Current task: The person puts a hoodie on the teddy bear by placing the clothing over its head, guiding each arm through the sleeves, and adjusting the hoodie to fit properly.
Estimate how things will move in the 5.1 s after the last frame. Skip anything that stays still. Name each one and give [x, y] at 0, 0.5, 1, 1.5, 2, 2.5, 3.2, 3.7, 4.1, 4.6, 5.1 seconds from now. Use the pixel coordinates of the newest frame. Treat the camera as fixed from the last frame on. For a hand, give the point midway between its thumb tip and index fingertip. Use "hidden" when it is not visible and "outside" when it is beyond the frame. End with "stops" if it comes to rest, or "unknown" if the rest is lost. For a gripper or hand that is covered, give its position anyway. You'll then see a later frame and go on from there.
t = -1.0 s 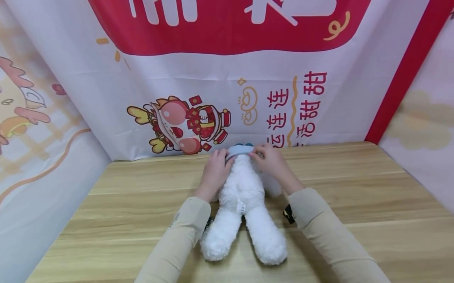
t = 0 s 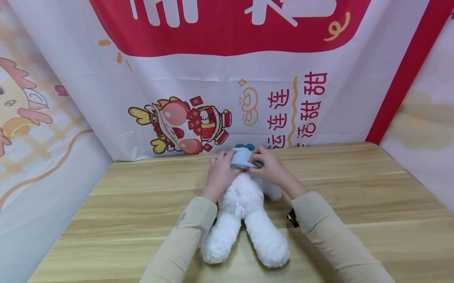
right hand: [247, 167] [248, 159] [251, 163] [252, 162] [254, 163] [255, 156] [254, 161] [255, 158] [252, 160] [252, 161] [255, 162]

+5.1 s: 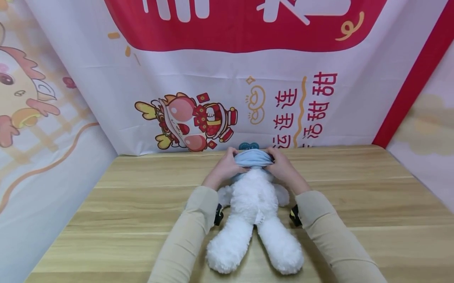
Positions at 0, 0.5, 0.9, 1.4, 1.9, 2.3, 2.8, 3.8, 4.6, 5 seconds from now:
white teddy bear: [254, 202] [253, 201] [252, 200] [250, 199] [248, 201] [253, 203] [254, 202] [264, 204] [264, 196] [255, 187]
light blue hoodie: [253, 159] [253, 161] [252, 161] [254, 163] [261, 165] [264, 167] [260, 165] [262, 165] [265, 162] [253, 154]
left hand: [241, 160] [240, 163] [237, 162] [239, 160] [246, 160] [250, 160] [248, 162] [252, 167] [252, 166] [239, 158]
right hand: [261, 162] [258, 164] [257, 165] [260, 158] [262, 158] [267, 157] [263, 155] [260, 152] [267, 146] [263, 146]

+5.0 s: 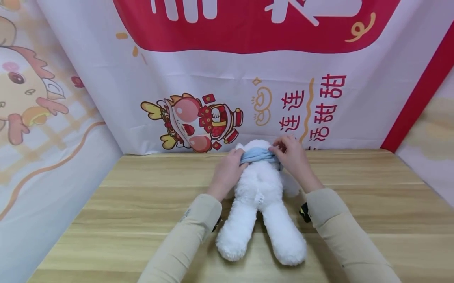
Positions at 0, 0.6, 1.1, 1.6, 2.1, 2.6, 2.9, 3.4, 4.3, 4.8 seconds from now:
white teddy bear: [260, 189] [256, 187] [255, 186] [253, 189] [250, 186] stops
light blue hoodie: [258, 156] [253, 153] [253, 152] [252, 155] [248, 152] [249, 153] stops
left hand: [244, 160] [237, 160] [236, 161] [236, 162] [233, 160] [242, 158] [243, 159] [244, 160] [228, 159] [231, 162]
right hand: [268, 148] [266, 157] [264, 155] [258, 157] [256, 155] [259, 157] [260, 156] [262, 157] [256, 164] [260, 162]

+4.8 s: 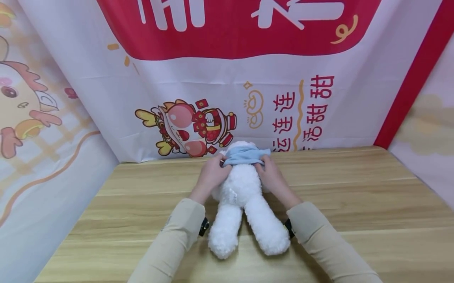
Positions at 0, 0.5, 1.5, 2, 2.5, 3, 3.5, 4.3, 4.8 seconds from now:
white teddy bear: [242, 189] [243, 188] [248, 185] [250, 184] [249, 185] [252, 185] stops
light blue hoodie: [246, 156] [247, 155] [249, 158] [249, 157] [247, 158] [251, 161] [250, 162] [250, 163] [250, 167]
left hand: [226, 165] [230, 166] [234, 177] [228, 176] [238, 180] [236, 179] [233, 173] [237, 173] [247, 174]
right hand: [254, 164] [255, 165] [263, 173] [267, 172] [253, 171] [253, 182] [256, 176] [254, 182] [258, 162]

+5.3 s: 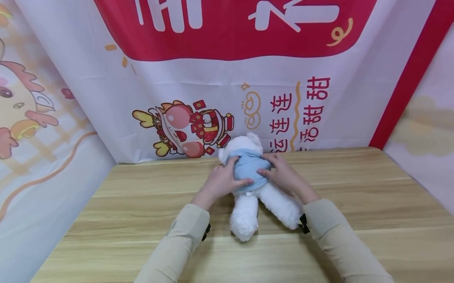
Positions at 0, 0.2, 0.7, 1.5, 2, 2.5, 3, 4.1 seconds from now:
left hand: [242, 168] [244, 172] [249, 176] [236, 187] [231, 185] [233, 183] [229, 181] [238, 170]
right hand: [256, 162] [256, 167] [257, 165] [257, 169] [263, 156] [260, 161] [259, 166] [253, 167]

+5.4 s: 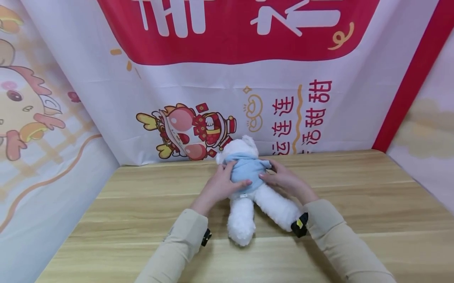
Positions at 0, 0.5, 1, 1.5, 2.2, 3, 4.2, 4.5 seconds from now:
light blue hoodie: [246, 172] [248, 171] [246, 169] [240, 172] [231, 169] [240, 165] [247, 165] [247, 167]
left hand: [240, 170] [239, 169] [239, 170] [232, 157] [232, 164] [231, 165] [232, 171] [232, 174]
right hand: [256, 168] [258, 167] [257, 159] [249, 163] [249, 175] [254, 165] [253, 168] [252, 169]

